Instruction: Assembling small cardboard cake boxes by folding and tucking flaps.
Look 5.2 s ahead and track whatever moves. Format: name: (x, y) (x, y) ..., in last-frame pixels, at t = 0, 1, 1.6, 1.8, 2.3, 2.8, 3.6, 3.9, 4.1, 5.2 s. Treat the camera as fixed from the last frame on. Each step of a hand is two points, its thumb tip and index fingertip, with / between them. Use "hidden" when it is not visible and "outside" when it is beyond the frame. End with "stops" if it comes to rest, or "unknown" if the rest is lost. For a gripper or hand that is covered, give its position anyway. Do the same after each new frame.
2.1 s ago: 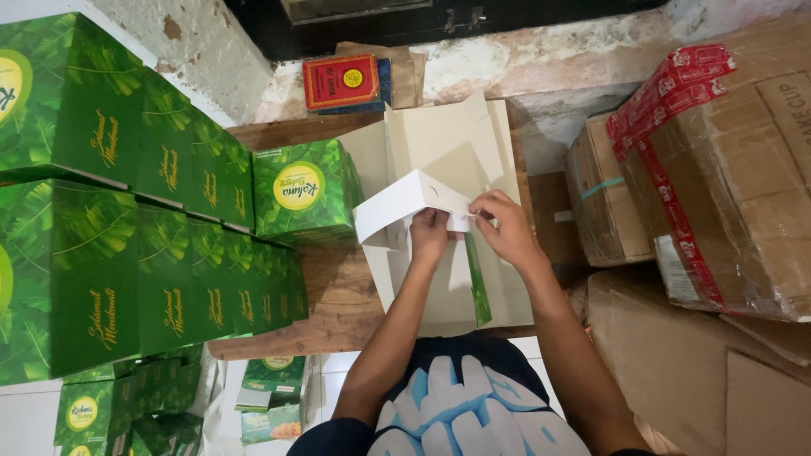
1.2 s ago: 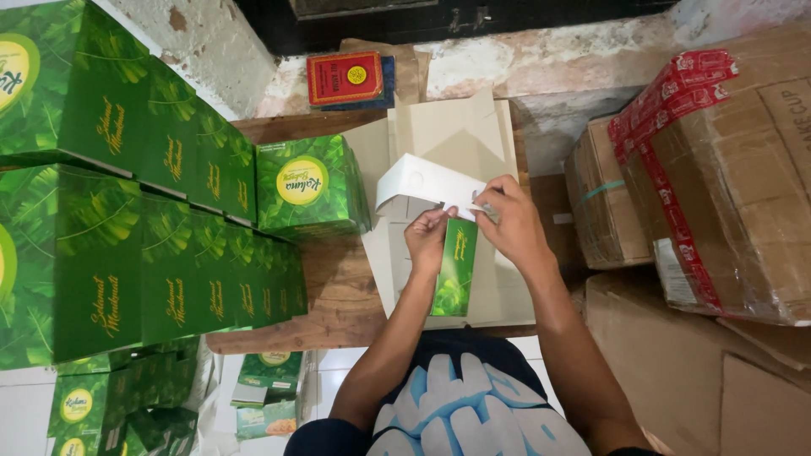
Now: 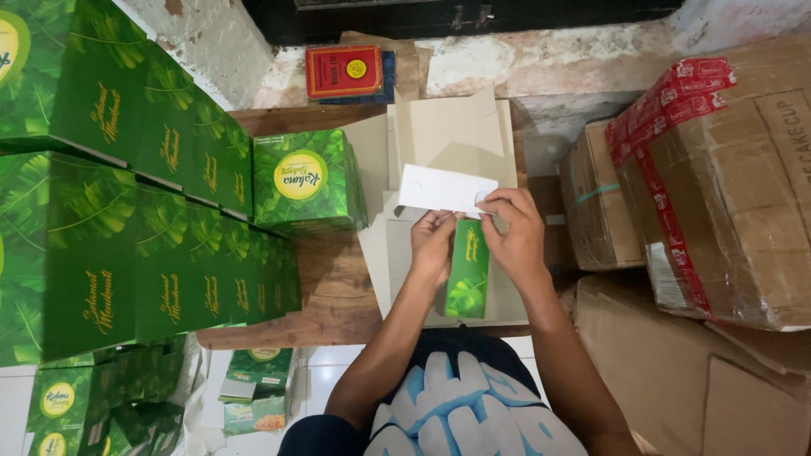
green printed cake box: (454, 225) (456, 233) (456, 237) (459, 235) (462, 233) (463, 235) (460, 235) (463, 238) (463, 240) (454, 235)
left hand: (460, 215)/(453, 211) (461, 216)/(446, 231) (463, 219)/(449, 226) (471, 222)/(459, 230) (450, 216)/(465, 214) (477, 233)/(474, 218) (483, 233)/(476, 229) (481, 238)/(474, 235) (477, 236)/(470, 240) (469, 240)/(467, 233)
right hand: (482, 214)/(478, 211) (474, 221)/(473, 218) (480, 232)/(465, 222) (482, 220)/(473, 216) (484, 221)/(494, 193) (489, 217)/(496, 193) (490, 217)/(502, 196) (493, 217)/(497, 202) (494, 218)/(497, 202) (489, 223)/(493, 201)

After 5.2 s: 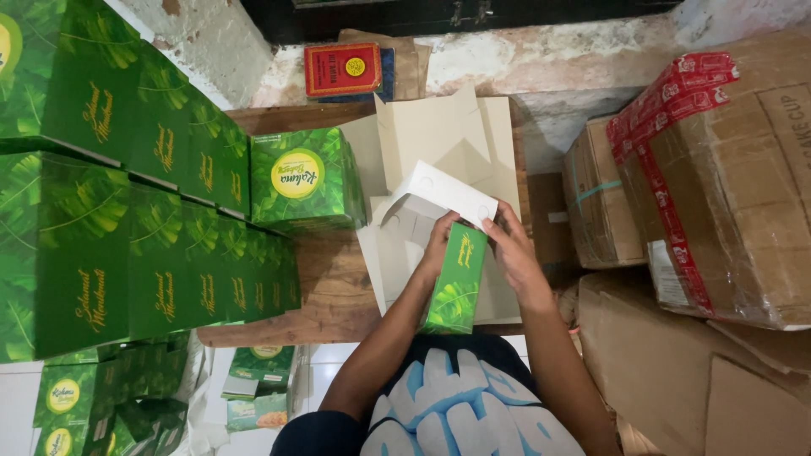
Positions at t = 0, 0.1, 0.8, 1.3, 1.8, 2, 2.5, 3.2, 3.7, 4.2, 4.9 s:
green printed cake box: (449, 233) (450, 235) (452, 236) (457, 226) (457, 222) (456, 227) (458, 239) (468, 235) (439, 252) (439, 227) (423, 228)
left hand: (464, 238)/(461, 231) (475, 235)/(473, 228) (471, 230)/(466, 225) (459, 223)/(468, 209) (454, 215)/(474, 217) (454, 211)/(477, 213) (453, 205)/(475, 215) (376, 242)/(390, 212) (422, 285)/(421, 239) (436, 271)/(415, 221) (423, 220)/(406, 219)
right hand: (483, 221)/(487, 198) (484, 222)/(486, 199) (481, 227)/(486, 201) (490, 219)/(508, 192) (472, 242)/(507, 197) (472, 278)/(477, 225) (518, 297)/(465, 263) (504, 275)/(534, 230) (492, 296)/(510, 252) (480, 276)/(506, 225) (474, 230)/(480, 219)

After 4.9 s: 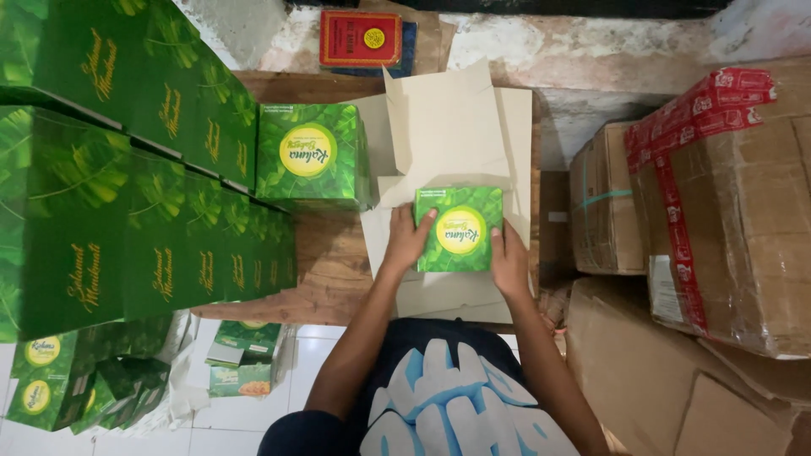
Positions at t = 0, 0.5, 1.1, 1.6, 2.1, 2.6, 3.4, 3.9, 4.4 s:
green printed cake box: (459, 229) (459, 231) (444, 253) (379, 193) (371, 135) (408, 112) outside stops
flat cardboard box blank: (449, 175) (449, 175) (449, 175) (449, 175) (449, 175) (449, 175) (449, 175) (533, 129) (526, 107)
left hand: (437, 211)/(418, 207) (438, 214)/(415, 196) (420, 251)/(410, 221) (368, 210)/(342, 188) (422, 198)/(355, 167) (438, 201)/(397, 171) (443, 237)/(413, 208) (439, 212)/(417, 185) (433, 210)/(417, 187)
right hand: (490, 227)/(495, 216) (495, 226)/(501, 201) (489, 253)/(502, 230) (468, 173)/(486, 142) (483, 128)/(494, 106) (489, 123)/(497, 100) (561, 203)/(585, 190) (537, 226)/(547, 226) (520, 231)/(529, 225)

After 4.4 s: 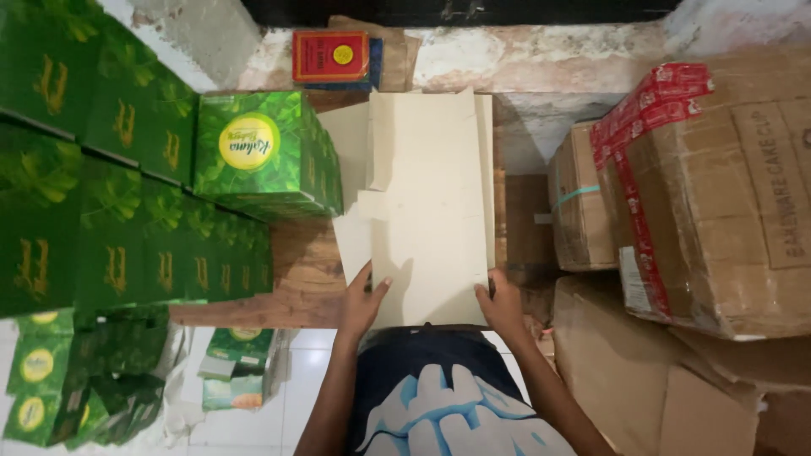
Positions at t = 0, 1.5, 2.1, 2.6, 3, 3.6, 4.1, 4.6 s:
flat cardboard box blank: (428, 213) (423, 230) (422, 224) (422, 217) stops
left hand: (390, 281)/(376, 260) (410, 317)/(381, 300) (391, 319)/(382, 301) (397, 293)/(378, 281) (455, 295)/(450, 288) (454, 279)/(451, 293) stops
right hand: (475, 288)/(483, 282) (444, 325)/(468, 316) (462, 316)/(466, 305) (464, 286)/(471, 301) (460, 292)/(463, 307) (472, 293)/(484, 282) (469, 297)/(475, 294) (467, 296)/(473, 301)

